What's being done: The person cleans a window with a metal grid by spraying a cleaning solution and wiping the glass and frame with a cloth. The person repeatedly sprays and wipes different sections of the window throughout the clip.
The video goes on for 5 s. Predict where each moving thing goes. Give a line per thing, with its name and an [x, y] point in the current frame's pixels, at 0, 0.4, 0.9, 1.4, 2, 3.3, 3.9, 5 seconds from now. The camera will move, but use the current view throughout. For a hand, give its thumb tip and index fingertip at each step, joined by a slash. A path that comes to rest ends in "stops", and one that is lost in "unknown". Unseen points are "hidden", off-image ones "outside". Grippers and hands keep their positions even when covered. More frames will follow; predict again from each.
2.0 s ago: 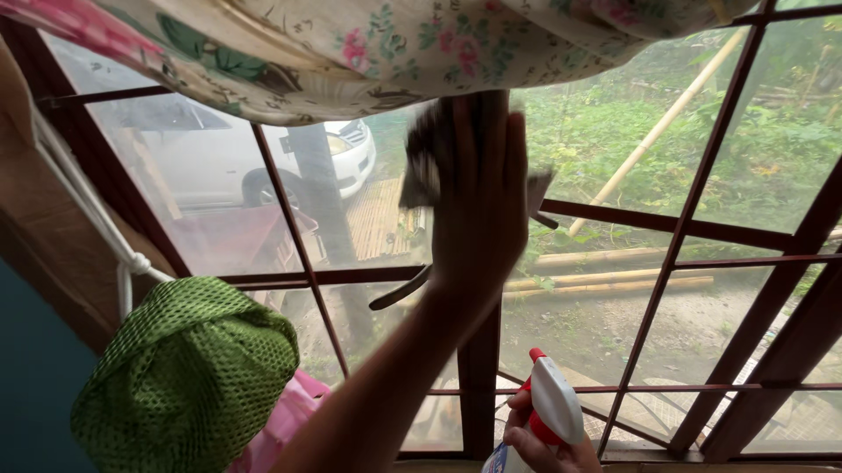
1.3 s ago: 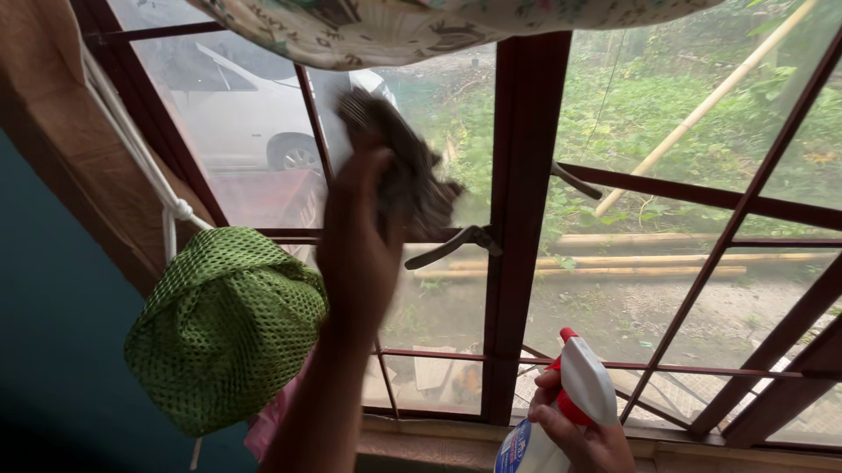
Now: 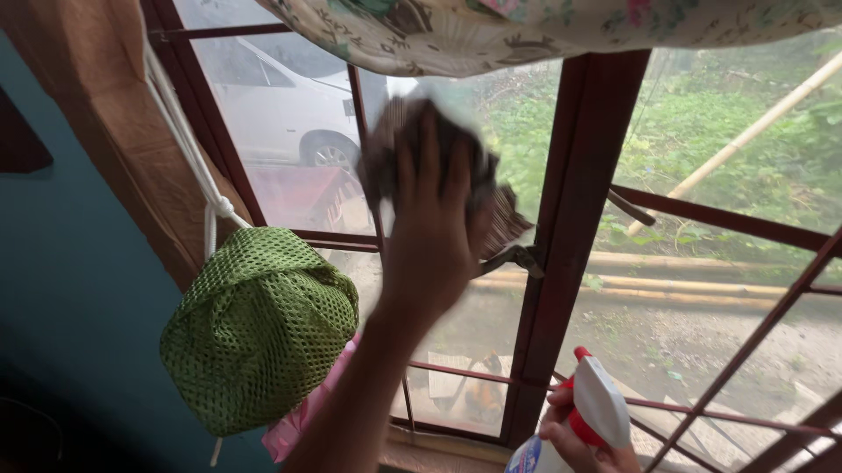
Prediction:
gray-brown cleaning cloth: [434, 164] [446, 111] [483, 114] [467, 127] [403, 159] [413, 220] [331, 259] [311, 258]
white spray bottle with red nozzle: [576, 427] [573, 421] [568, 427] [580, 419] [577, 412] [563, 425] [567, 425] [549, 403]
green mesh bag with pink ribbon: [259, 328] [259, 328] [259, 328] [259, 328] [259, 328] [259, 328] [202, 331] [164, 312]
left hand: [486, 200]/[463, 143] [505, 138]/[478, 66] [565, 173]/[543, 96] [506, 176]/[508, 104] [376, 147]/[354, 112] [396, 198]/[376, 193] [314, 247]/[316, 234] [274, 229]/[276, 218]
right hand: [554, 431]/[582, 364] [547, 422]/[556, 383] [540, 427]/[555, 368] [549, 419]/[581, 355] [542, 417]/[567, 353] [542, 420]/[551, 364] [549, 423]/[569, 350] [516, 417]/[535, 348]

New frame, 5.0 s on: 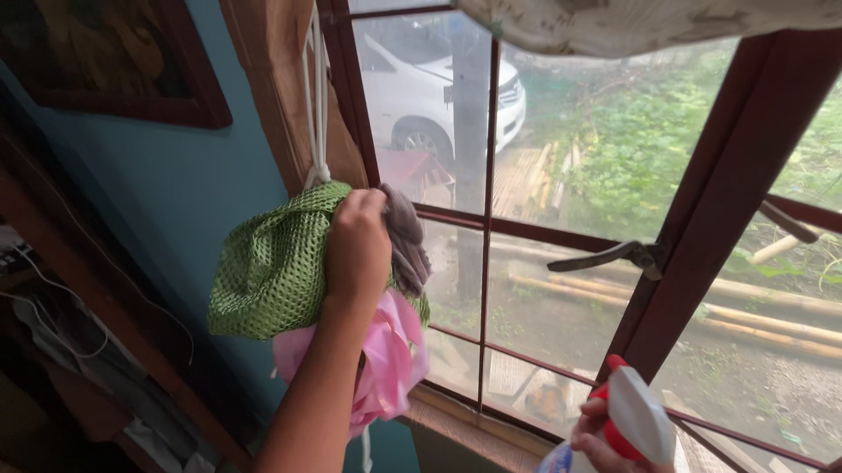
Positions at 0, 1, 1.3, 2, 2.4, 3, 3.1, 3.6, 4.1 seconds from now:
gray-brown cleaning cloth: [404, 239] [405, 115] [419, 97] [461, 165] [465, 171] [432, 145] [413, 116] [611, 185] [661, 120]
white spray bottle with red nozzle: [621, 431] [641, 411] [644, 417] [614, 433] [613, 442] [613, 427] [612, 424] [651, 432] [691, 448]
green mesh bag with pink ribbon: [283, 265] [337, 286] stops
left hand: [377, 208]/[380, 197] [424, 126]/[394, 102] [416, 136]/[405, 87] [458, 186]/[447, 157] [463, 192]/[461, 163] [418, 166]/[419, 142] [401, 140]/[401, 125] [589, 204]/[607, 171] [633, 137]/[645, 113]
right hand: [582, 436]/[612, 370] [601, 411]/[624, 355] [596, 424]/[631, 364] [596, 417]/[624, 350] [596, 419]/[610, 354] [598, 412]/[600, 359] [598, 406]/[594, 365] [636, 410]/[641, 364] [674, 426]/[680, 387]

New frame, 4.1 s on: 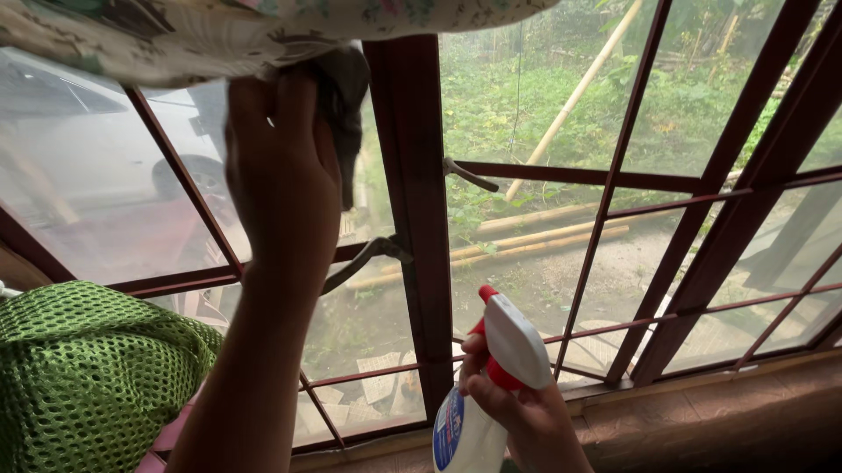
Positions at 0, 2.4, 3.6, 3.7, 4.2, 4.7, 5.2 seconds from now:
gray-brown cleaning cloth: [338, 105] hidden [373, 182] [372, 170] [339, 161] [376, 149] [412, 244]
white spray bottle with red nozzle: [489, 392] [496, 416] [527, 412] [523, 407] [510, 408] [515, 412] [534, 403]
right hand: [470, 383]/[470, 339] [489, 407]/[497, 324] [519, 399]/[526, 329] [512, 395]/[510, 345] [499, 402]/[512, 314] [501, 393]/[502, 341] [525, 387]/[539, 308]

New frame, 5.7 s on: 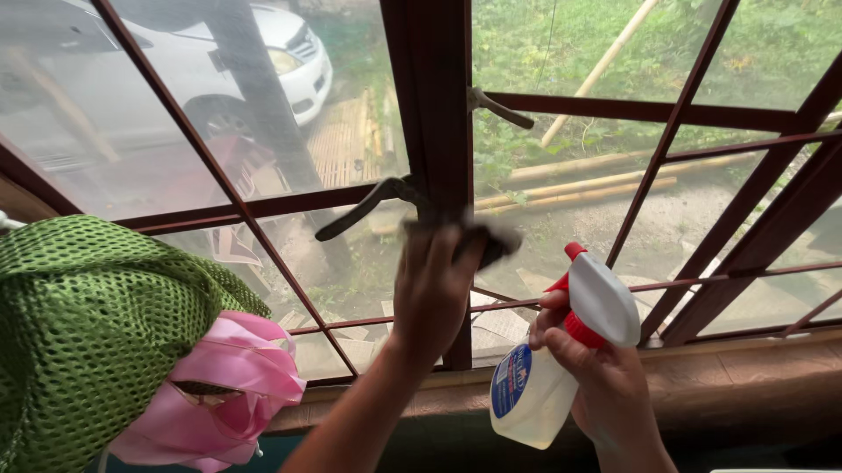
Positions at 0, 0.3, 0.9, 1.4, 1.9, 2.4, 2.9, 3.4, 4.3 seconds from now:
gray-brown cleaning cloth: [467, 242] [452, 243] [467, 336] [473, 356] [482, 361] [539, 382] [632, 398] [651, 410] [640, 418]
white spray bottle with red nozzle: [559, 352] [560, 348] [532, 379] [502, 389] [484, 385] [508, 416] [584, 443] [604, 454] [588, 447]
left hand: [470, 258]/[477, 235] [448, 256]/[439, 240] [463, 354]/[457, 331] [514, 460]/[491, 357] [512, 445]/[504, 373] [526, 429]/[523, 413] [614, 456]/[604, 415] [630, 468]/[622, 435] [607, 468]/[597, 389]
right hand: [550, 337]/[570, 257] [551, 334]/[556, 282] [515, 360]/[518, 327] [480, 389]/[483, 358] [462, 415]/[475, 375] [554, 412]/[559, 368] [615, 409]/[612, 367] [631, 424]/[632, 374] [622, 423]/[616, 384]

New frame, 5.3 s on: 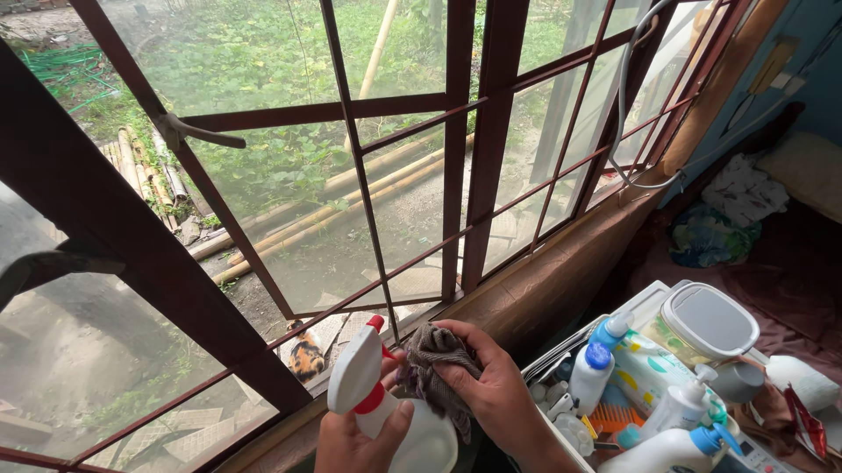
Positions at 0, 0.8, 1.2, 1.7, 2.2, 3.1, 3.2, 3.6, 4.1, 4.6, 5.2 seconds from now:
gray-brown cleaning cloth: [438, 365] [416, 348] [456, 117] [434, 68] [360, 142] [323, 49] [319, 37] [366, 168] [387, 254] [382, 278] [423, 263]
white spray bottle with red nozzle: [388, 410] [390, 386] [378, 387] [377, 380] [375, 366] [375, 367] [370, 365] [366, 369] [365, 386] [367, 388] [365, 400]
left hand: [407, 405]/[388, 357] [397, 375]/[382, 337] [390, 365]/[383, 351] [388, 353]/[374, 335] [385, 346]/[369, 319] [383, 345]/[367, 316] [383, 345]/[369, 322] [375, 347]/[370, 334] [375, 359]/[369, 347] [374, 369]/[367, 355] [375, 382]/[367, 369]
right hand: [440, 365]/[434, 330] [425, 345]/[414, 310] [451, 117]/[447, 82] [432, 46]/[440, 28] [350, 105]/[357, 95] unknown

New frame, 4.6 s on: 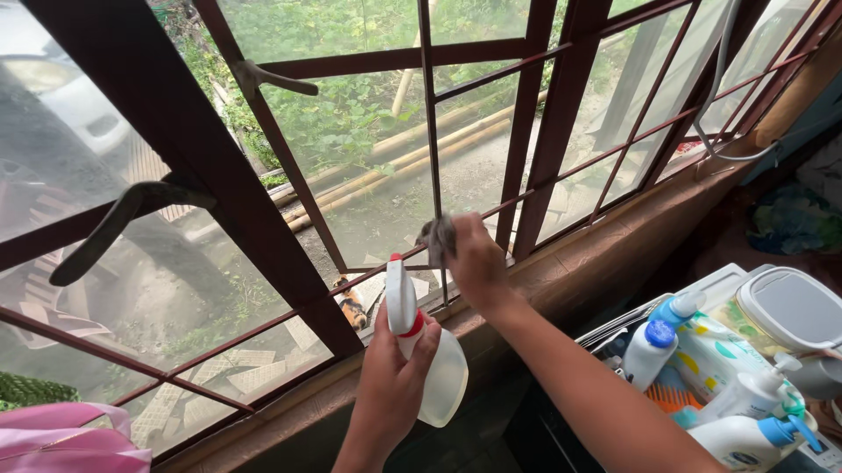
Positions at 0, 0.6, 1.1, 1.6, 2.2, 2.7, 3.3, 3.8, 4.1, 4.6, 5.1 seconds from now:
gray-brown cleaning cloth: [439, 240] [482, 230] [489, 156] [480, 187] [432, 129] [371, 107] [364, 190] [346, 221] [304, 126] [393, 172] [538, 162]
white spray bottle with red nozzle: [424, 344] [419, 356] [417, 362] [427, 355] [422, 357] [401, 359] [380, 368] [348, 379] [358, 373] [390, 367] [421, 356]
left hand: [432, 327]/[425, 313] [430, 340]/[422, 326] [428, 342]/[420, 329] [440, 340]/[419, 307] [434, 336]/[410, 302] [411, 337]/[392, 308] [390, 349]/[366, 315] [359, 368]/[315, 331] [369, 363]/[328, 328] [399, 352]/[366, 316] [435, 335]/[416, 304]
right hand: [437, 245]/[451, 226] [478, 236]/[472, 219] [499, 172]/[472, 152] [487, 205]/[458, 214] [466, 136]/[425, 136] [408, 121]/[357, 128] [368, 175]/[335, 181] [367, 222]/[347, 235] [331, 144]/[297, 133] [418, 167]/[384, 181] [534, 172]/[544, 153]

